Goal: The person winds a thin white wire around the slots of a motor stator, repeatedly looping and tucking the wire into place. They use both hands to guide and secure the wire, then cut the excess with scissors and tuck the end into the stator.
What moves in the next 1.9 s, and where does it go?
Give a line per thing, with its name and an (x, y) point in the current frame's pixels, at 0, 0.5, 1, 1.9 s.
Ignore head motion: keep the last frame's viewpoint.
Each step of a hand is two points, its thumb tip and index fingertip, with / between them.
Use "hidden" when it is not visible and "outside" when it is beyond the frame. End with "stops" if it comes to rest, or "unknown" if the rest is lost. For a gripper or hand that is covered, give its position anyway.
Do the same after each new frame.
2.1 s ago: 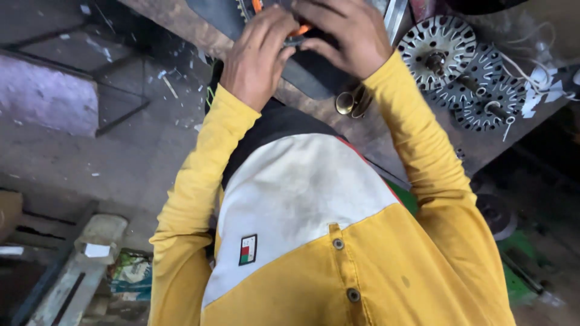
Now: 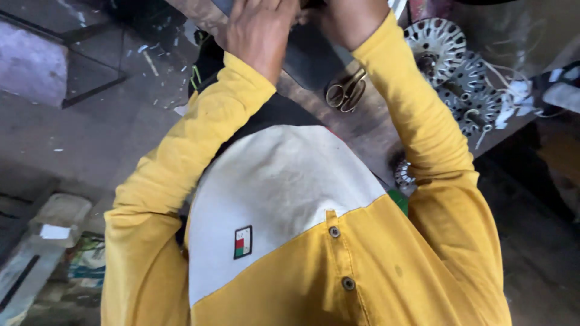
motor stator with copper windings: hidden hidden (293, 8) (295, 20)

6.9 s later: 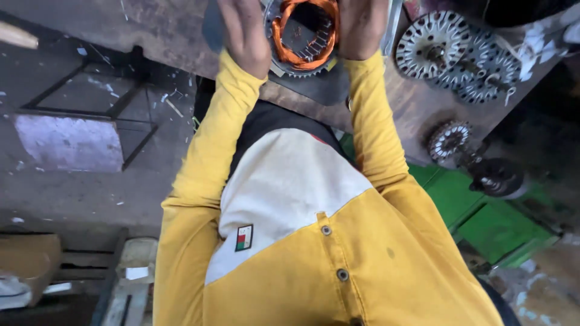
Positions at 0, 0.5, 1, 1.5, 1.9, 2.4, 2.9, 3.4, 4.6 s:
thin wire strand: hidden hidden hidden (323, 54) (317, 84) hidden hidden hidden (308, 155)

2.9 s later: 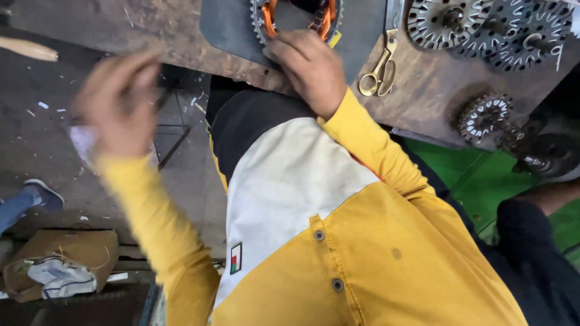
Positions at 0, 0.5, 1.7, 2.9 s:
thin wire strand: hidden hidden (318, 143) (317, 106)
left hand: (154, 72)/(155, 57) (221, 79)/(234, 69) (307, 135)/(308, 129) (310, 101)/(313, 88)
right hand: (279, 60)/(269, 41) (446, 122)/(452, 119) (328, 156)/(329, 151) (320, 117)/(327, 109)

